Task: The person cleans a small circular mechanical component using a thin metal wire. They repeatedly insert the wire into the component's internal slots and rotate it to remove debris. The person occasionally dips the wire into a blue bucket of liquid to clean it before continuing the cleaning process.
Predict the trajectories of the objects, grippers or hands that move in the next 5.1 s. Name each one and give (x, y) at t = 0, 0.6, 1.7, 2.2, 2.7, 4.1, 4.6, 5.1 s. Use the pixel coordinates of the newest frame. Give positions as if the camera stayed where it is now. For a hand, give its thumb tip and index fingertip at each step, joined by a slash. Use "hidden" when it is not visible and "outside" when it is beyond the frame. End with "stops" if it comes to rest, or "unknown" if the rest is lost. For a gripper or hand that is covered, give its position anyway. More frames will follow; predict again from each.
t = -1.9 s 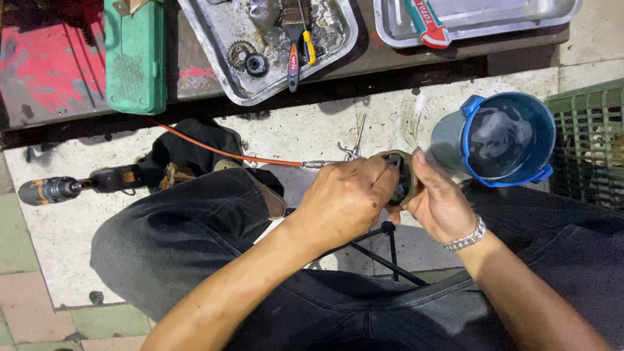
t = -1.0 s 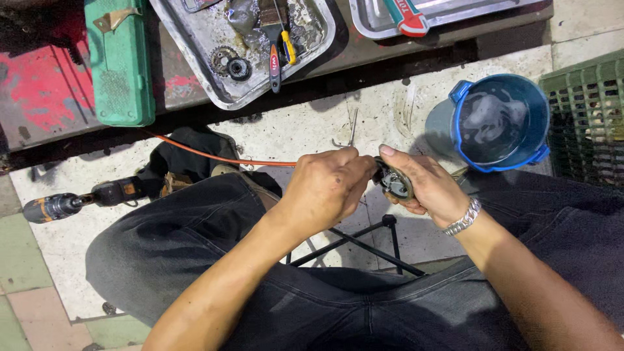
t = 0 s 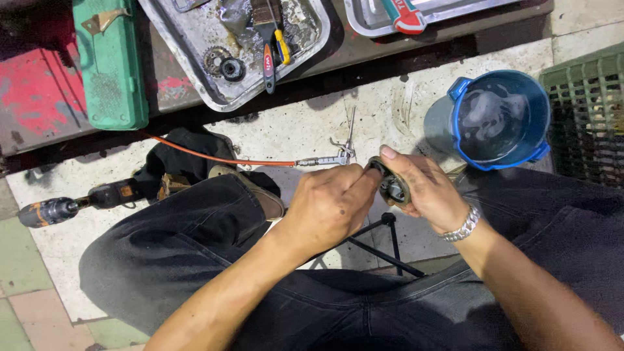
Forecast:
round metal housing with ribbed interior: (390, 182) (397, 180) (391, 186) (394, 176) (398, 167) (399, 160) (400, 158) (411, 164)
thin metal cleaning wire: hidden hidden hidden hidden (393, 190) (377, 165) (376, 162) (379, 172)
left hand: (371, 190)/(377, 177) (369, 189)/(375, 178) (375, 199)/(378, 189) (382, 194)/(385, 182) (378, 197)/(382, 188) (367, 185)/(368, 170) (364, 181)/(364, 172) (372, 187)/(375, 174)
right hand: (388, 154)/(391, 185) (400, 151)/(391, 185) (397, 157)/(387, 188) (413, 152)/(365, 155) (431, 167)/(387, 132) (402, 200)/(417, 142) (399, 201)/(420, 143) (399, 199)/(438, 135)

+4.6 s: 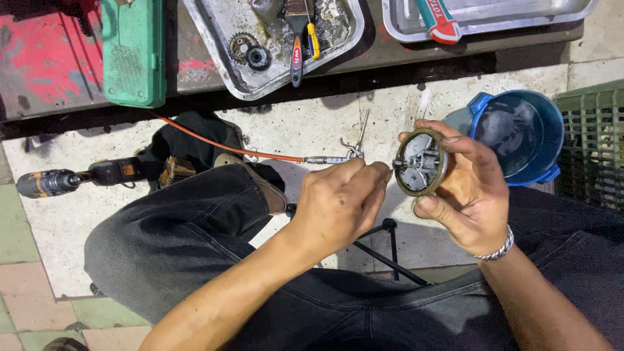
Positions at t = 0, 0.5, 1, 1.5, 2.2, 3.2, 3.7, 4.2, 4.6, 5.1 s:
round metal housing with ribbed interior: (422, 163) (432, 169) (427, 173) (422, 172) (430, 171) (424, 173) (427, 174) (411, 176) stops
thin metal cleaning wire: (396, 165) (399, 175) (398, 174) (397, 169) (395, 161) (400, 187) hidden hidden hidden hidden
left hand: (381, 183)/(383, 173) (391, 189)/(394, 176) (390, 193)/(395, 180) (383, 189)/(385, 173) (386, 183)/(387, 168) (387, 198)/(393, 186) (400, 213)/(406, 188) (388, 193)/(390, 182) (388, 177)/(390, 170) (381, 184)/(381, 174)
right hand: (417, 206)/(446, 149) (417, 203)/(463, 143) (406, 208)/(459, 146) (403, 205)/(453, 154) (411, 206)/(463, 147) (409, 211)/(459, 143) (414, 212)/(470, 151) (411, 213)/(421, 144) (430, 202)/(412, 149) (428, 193)/(415, 149)

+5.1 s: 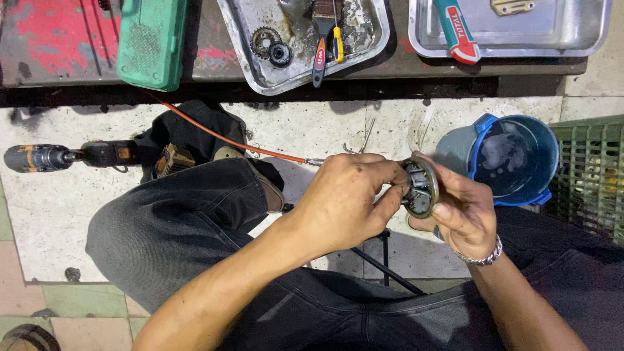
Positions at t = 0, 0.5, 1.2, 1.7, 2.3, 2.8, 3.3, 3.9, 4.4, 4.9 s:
left hand: (399, 193)/(399, 184) (403, 203)/(399, 194) (410, 198)/(411, 183) (408, 203)/(410, 189) (407, 196)/(409, 183) (407, 197)/(408, 182) (410, 197)/(409, 186) (409, 198)/(410, 182) (399, 194)/(402, 181) (397, 198)/(397, 186)
right hand: (436, 207)/(424, 163) (437, 206)/(434, 156) (449, 204)/(428, 160) (450, 193)/(418, 165) (462, 182)/(418, 170) (461, 179)/(422, 169) (457, 186)/(417, 168) (458, 193)/(417, 165) (440, 193)/(413, 165) (440, 194)/(415, 164)

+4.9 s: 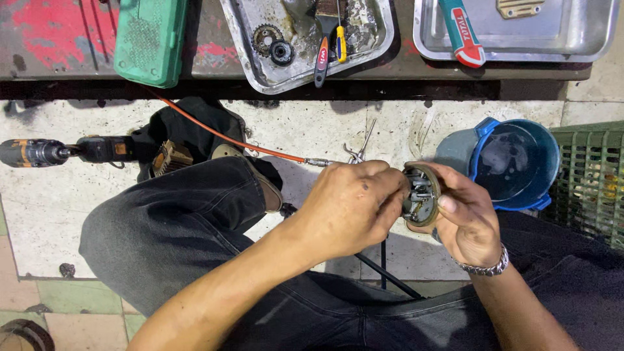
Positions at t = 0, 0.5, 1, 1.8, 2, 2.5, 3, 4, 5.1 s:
left hand: (400, 202)/(400, 189) (399, 200)/(400, 189) (404, 199)/(403, 189) (405, 194)/(406, 186) (405, 200)/(407, 190) (406, 196)/(409, 181) (409, 199)/(414, 179) (403, 188)/(406, 180) (403, 189)/(403, 187)
right hand: (443, 198)/(417, 166) (434, 212)/(431, 160) (430, 212)/(430, 157) (451, 205)/(421, 166) (451, 199)/(422, 167) (452, 197)/(420, 168) (455, 196)/(423, 168) (458, 208)/(422, 168) (426, 211)/(422, 159)

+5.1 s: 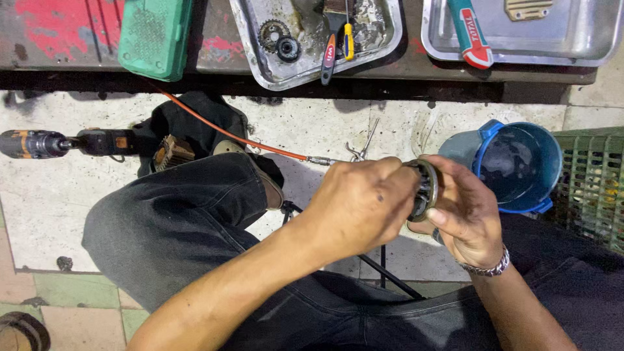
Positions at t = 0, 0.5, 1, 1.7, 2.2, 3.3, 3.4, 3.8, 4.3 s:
round metal housing with ribbed interior: (420, 190) (440, 183) (468, 181) (455, 184) (454, 176) (460, 174) (456, 175) (444, 176) (449, 173)
thin metal cleaning wire: hidden (408, 197) (454, 222) (438, 217) hidden hidden hidden hidden hidden
left hand: (409, 189)/(409, 187) (420, 207)/(425, 203) (440, 225)/(446, 211) (426, 223)/(429, 213) (424, 221)/(428, 206) (412, 219)/(427, 198) (410, 221)/(425, 203) (410, 229)/(419, 216) (429, 227)/(431, 206)
right hand: (430, 212)/(427, 160) (426, 218)/(464, 151) (423, 208)/(527, 168) (412, 216)/(517, 162) (428, 193)/(511, 156) (436, 184)/(511, 151) (429, 183)/(505, 149) (427, 191)/(470, 159) (432, 182)/(484, 156)

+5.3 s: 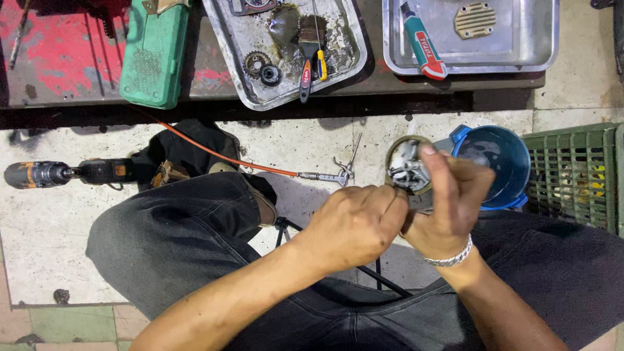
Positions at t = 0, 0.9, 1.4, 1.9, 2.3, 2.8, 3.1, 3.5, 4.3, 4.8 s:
round metal housing with ribbed interior: (410, 166) (392, 174) (395, 174) (407, 194) (409, 190) (411, 191) (414, 189) (417, 191) (412, 193) (406, 194)
left hand: (390, 216)/(393, 205) (388, 205)/(388, 192) (386, 203)/(381, 197) (394, 201)/(393, 194) (385, 193)/(383, 184) (384, 208)/(393, 183) (379, 210)/(386, 190) (386, 199)/(394, 184) (387, 203)/(392, 188) (383, 208)/(389, 187)
right hand: (390, 186)/(425, 154) (394, 190)/(423, 173) (391, 195)/(423, 157) (439, 214)/(408, 144) (440, 152)/(383, 168) (457, 151)/(382, 167) (462, 151)/(386, 168) (462, 151)/(383, 169) (451, 152)/(384, 173) (447, 157)/(385, 175)

